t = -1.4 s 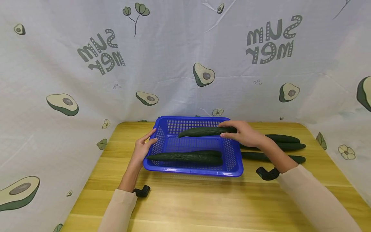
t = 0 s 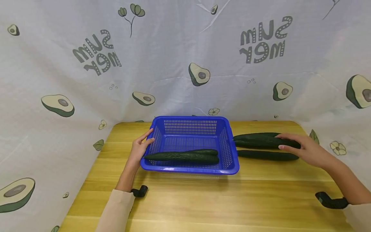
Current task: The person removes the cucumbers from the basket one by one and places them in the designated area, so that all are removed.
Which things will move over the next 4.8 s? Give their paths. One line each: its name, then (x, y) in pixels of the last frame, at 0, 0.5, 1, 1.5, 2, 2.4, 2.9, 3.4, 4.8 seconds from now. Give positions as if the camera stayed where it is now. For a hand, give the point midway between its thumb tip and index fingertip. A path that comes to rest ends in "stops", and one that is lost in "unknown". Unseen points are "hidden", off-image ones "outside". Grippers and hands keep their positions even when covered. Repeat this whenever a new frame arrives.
dark green cucumber: (270, 141) (273, 152) (275, 160) (278, 160) (276, 161) (274, 160) (274, 159) (270, 160) (270, 160)
right hand: (287, 142) (287, 154) (283, 161) (279, 160) (277, 161) (277, 161) (276, 157) (266, 146) (201, 149)

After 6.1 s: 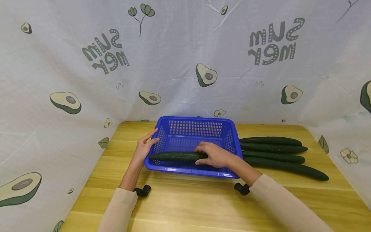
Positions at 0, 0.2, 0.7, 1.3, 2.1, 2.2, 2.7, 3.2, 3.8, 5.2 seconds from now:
thick dark green cucumber: (185, 157) (185, 154) (186, 152) (198, 142) (239, 147) (245, 150) (270, 156) (284, 163) (282, 173) (281, 173)
right hand: (201, 159) (202, 156) (203, 150) (219, 142) (259, 149) (264, 151) (292, 158) (310, 163) (299, 174) (293, 163)

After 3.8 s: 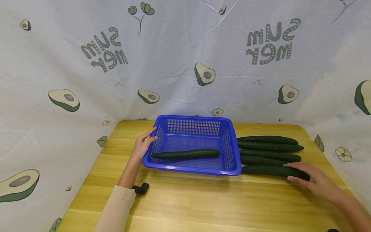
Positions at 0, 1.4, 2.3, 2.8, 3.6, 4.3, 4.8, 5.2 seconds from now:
slender dark green cucumber: (186, 155) (186, 155) (186, 155) (186, 155) (186, 155) (186, 155) (186, 158) (186, 162)
right hand: (295, 172) (289, 160) (252, 144) (230, 142) (201, 146) (199, 154) (202, 161) (202, 165)

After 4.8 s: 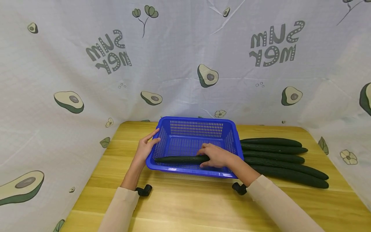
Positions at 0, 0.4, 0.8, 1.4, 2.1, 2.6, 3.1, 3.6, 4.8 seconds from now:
slender dark green cucumber: (189, 160) (189, 164) (189, 163) (194, 154) (206, 145) (225, 145) (249, 147) (275, 153) (281, 177)
right hand: (205, 163) (205, 167) (204, 163) (204, 154) (223, 146) (244, 146) (268, 149) (295, 155) (291, 182)

